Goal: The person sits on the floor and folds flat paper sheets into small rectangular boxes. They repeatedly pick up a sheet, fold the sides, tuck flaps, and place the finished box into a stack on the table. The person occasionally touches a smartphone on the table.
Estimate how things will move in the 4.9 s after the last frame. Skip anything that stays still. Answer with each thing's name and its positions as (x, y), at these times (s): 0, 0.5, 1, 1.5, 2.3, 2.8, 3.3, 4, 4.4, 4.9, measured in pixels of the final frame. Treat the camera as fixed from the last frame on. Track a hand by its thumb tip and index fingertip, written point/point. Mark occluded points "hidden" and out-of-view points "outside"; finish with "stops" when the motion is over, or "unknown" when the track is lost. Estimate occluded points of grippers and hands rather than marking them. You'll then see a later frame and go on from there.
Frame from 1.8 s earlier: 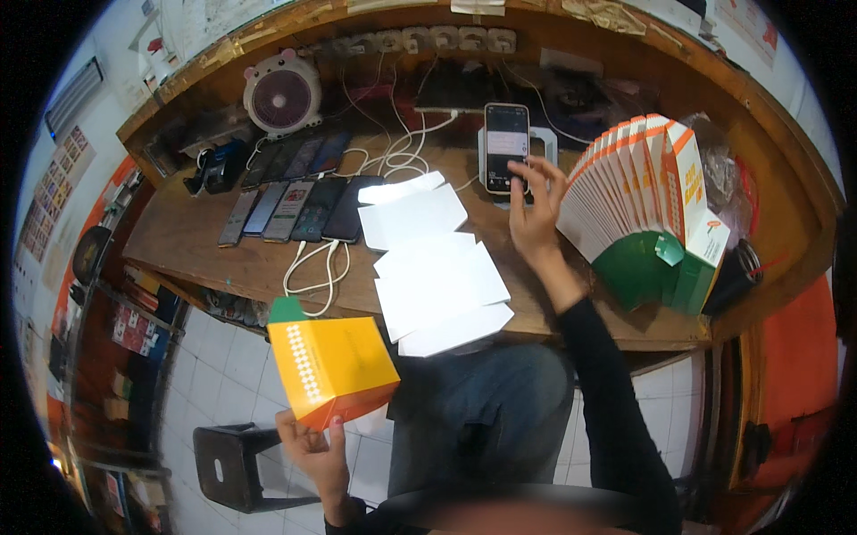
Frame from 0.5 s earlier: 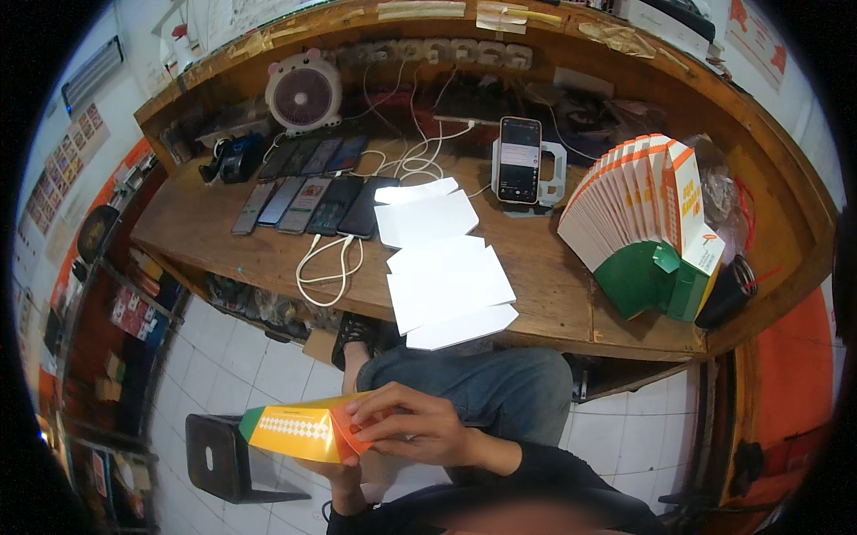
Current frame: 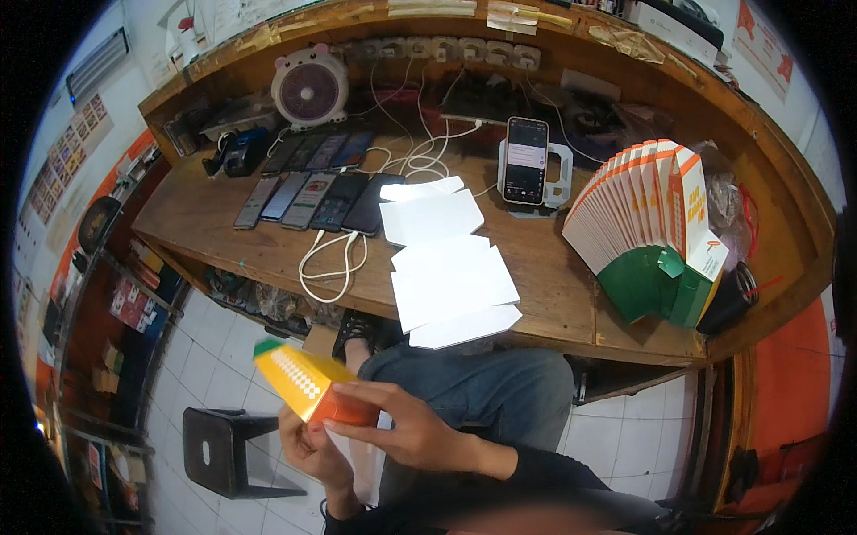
yellow, green and orange paper food box: (321, 395) (321, 426) (334, 415) (340, 415) (342, 414) (374, 417) (316, 415) (343, 407) (392, 441) (409, 441)
left hand: (309, 424)/(299, 403) (250, 449)/(271, 455) (301, 441)/(300, 456) (320, 456)/(319, 459) (328, 460)/(326, 457) (361, 474)/(348, 471) (314, 460)/(308, 461) (404, 454)/(400, 449) (332, 425)/(320, 399) (368, 432)/(375, 415)
right hand: (360, 431)/(334, 420) (330, 458)/(312, 436) (336, 448)/(329, 437) (342, 470)/(330, 457) (349, 467)/(336, 450) (362, 472)/(347, 437) (512, 191)/(529, 164) (354, 382)/(344, 357) (387, 420)/(374, 412) (386, 404)/(384, 396)

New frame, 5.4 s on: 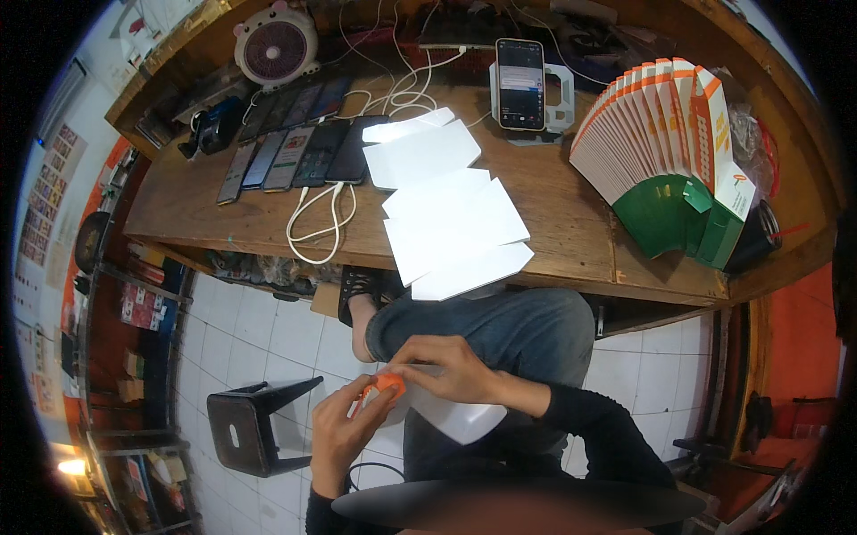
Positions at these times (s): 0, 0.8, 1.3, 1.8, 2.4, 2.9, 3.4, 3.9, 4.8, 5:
yellow, green and orange paper food box: (426, 404) (435, 421) (435, 428) (415, 420) (409, 416) (417, 399) (418, 405) (431, 416) (452, 423) (471, 413)
left hand: (387, 405)/(389, 388) (393, 412)/(388, 401) (399, 408)/(385, 403) (374, 388)/(366, 381) (351, 418)/(360, 411) (369, 432)/(378, 427) (379, 429)/(379, 420) (408, 453)/(407, 448) (356, 444)/(441, 395) (412, 405)/(433, 380)
right hand: (400, 375)/(391, 366) (410, 402)/(398, 391) (402, 398)/(398, 392) (399, 408)/(382, 390) (395, 445)/(389, 436) (405, 430)/(397, 422) (402, 435)/(399, 424) (418, 455)/(417, 450) (464, 410)/(471, 372) (471, 398)/(483, 379)

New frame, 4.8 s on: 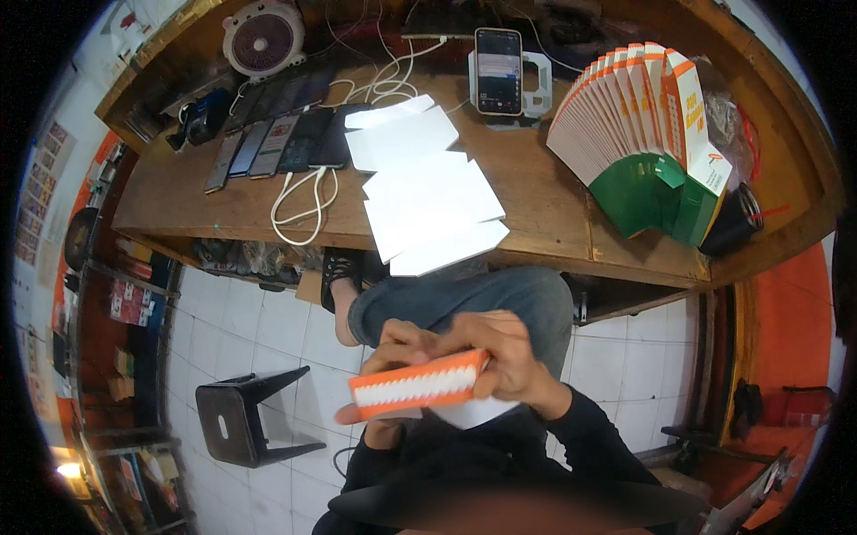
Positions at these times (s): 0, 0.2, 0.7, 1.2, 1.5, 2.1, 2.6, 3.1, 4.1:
yellow, green and orange paper food box: (428, 392) (448, 383) (495, 365) (733, 301) (671, 138) (628, 144) (615, 164) (619, 165) (693, 142)
nested stack of folded paper boxes: (636, 142) (636, 142) (636, 142) (636, 142) (636, 142) (617, 158) (614, 176) (616, 177) (628, 138)
left hand: (334, 415)/(418, 365) (388, 374)/(411, 354) (497, 368)/(538, 325) (705, 296)/(756, 262) (701, 89)/(680, 52) (613, 84)/(593, 54) (600, 127)/(607, 109) (599, 133)/(608, 111) (436, 174)/(453, 181)
right hand: (439, 377)/(446, 340) (447, 367)/(459, 350) (523, 341)/(498, 316) (678, 320)/(723, 300) (662, 177)/(689, 129) (628, 186)/(632, 122) (614, 152)/(630, 109) (608, 160)/(624, 133) (688, 155)/(705, 124)

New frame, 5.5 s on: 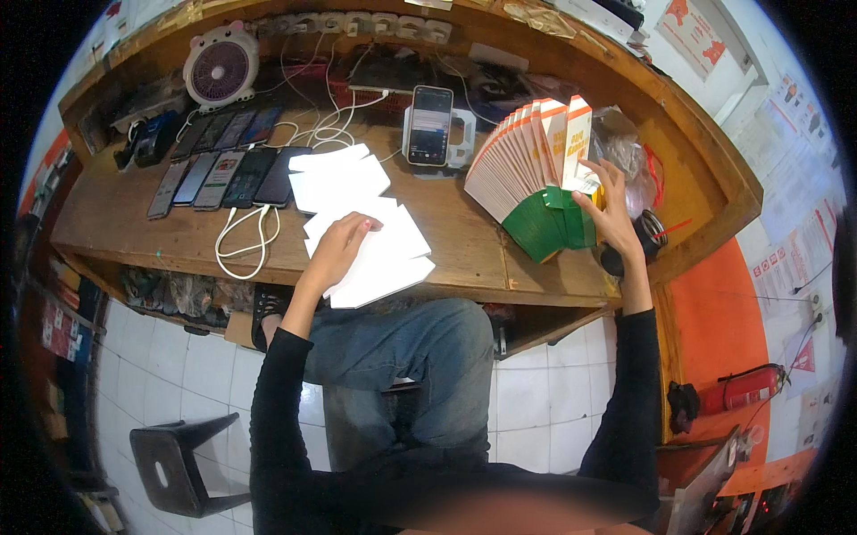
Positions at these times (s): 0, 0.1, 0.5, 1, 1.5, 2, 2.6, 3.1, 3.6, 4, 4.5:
yellow, green and orange paper food box: (356, 223) (356, 223) (356, 223) (356, 223) (355, 220) (361, 227) (300, 245) (279, 426) outside outside (365, 476)
left hand: (367, 221)/(375, 228) (367, 223)/(375, 230) (373, 230)/(377, 228) (378, 238)/(380, 232) (396, 276)/(394, 255) (369, 241)/(370, 236) (317, 321)/(285, 262) (295, 433)/(270, 415) (300, 501)/(270, 492) (294, 489)/(263, 466) (223, 431)/(202, 409)
right hand: (576, 195)/(585, 164) (577, 196)/(588, 163) (581, 162)/(598, 144) (429, 161)/(443, 134) (435, 149)/(453, 130) (436, 208)/(430, 213) (361, 313)/(348, 288) (352, 477)/(353, 472) outside (388, 525)/(381, 525) (379, 437)/(384, 411)

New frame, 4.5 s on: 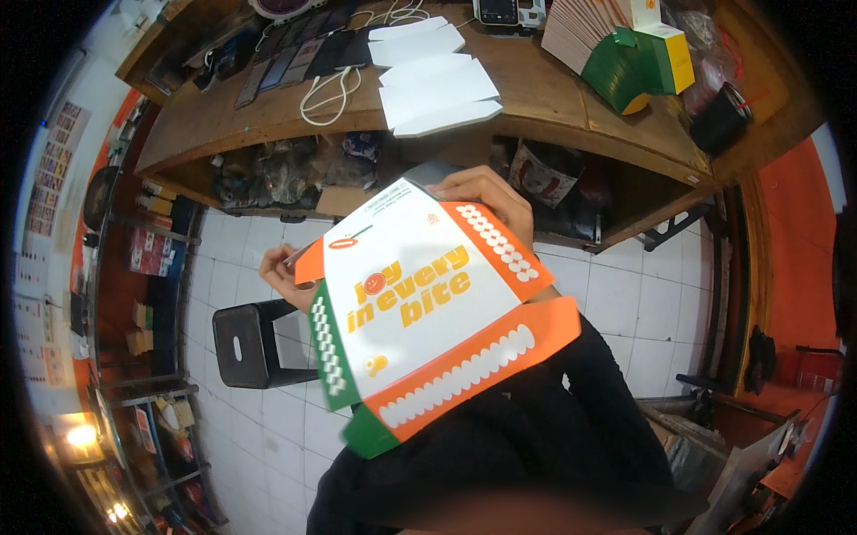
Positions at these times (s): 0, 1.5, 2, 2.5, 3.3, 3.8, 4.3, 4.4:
yellow, green and orange paper food box: (418, 301) (272, 188) (383, 147) (385, 205) (448, 213) stops
left hand: (284, 251)/(270, 239) (258, 224)/(265, 220) (316, 219)/(315, 189) (388, 231)/(388, 226) (445, 226)/(448, 224) (452, 227)/(458, 221) (459, 240)/(461, 235) (444, 235)/(444, 234)
right hand: (431, 235)/(438, 203) (407, 95)/(394, 80) (330, 224)/(311, 214) (423, 235)/(420, 234) (474, 231)/(471, 220) (470, 231)/(467, 218) (473, 227)/(475, 213) (483, 207)/(484, 191)

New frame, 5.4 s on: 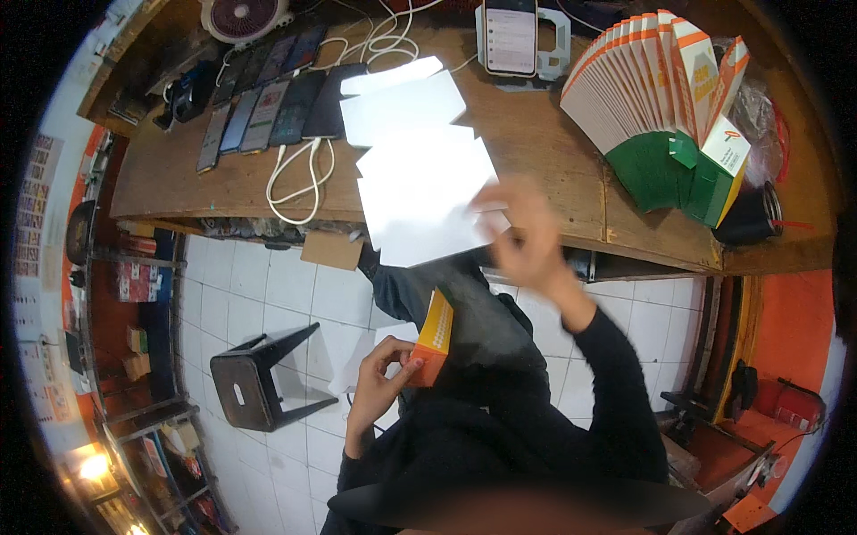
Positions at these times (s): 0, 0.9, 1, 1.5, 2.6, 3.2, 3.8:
yellow, green and orange paper food box: (418, 348) (424, 333) (424, 333) (375, 327) (295, 308) (278, 352) (273, 351)
left hand: (420, 364)/(418, 355) (410, 352)/(406, 341) (409, 352)/(405, 341) (345, 356)/(337, 352) (255, 356)/(267, 334) (294, 352)/(267, 325) (241, 389)/(248, 375)
right hand: (479, 222)/(476, 205) (518, 96)/(531, 67) (518, 93)/(531, 63) (472, 102)/(471, 79) (316, 360)/(303, 339) (310, 348)/(291, 337) (294, 356)/(262, 330)

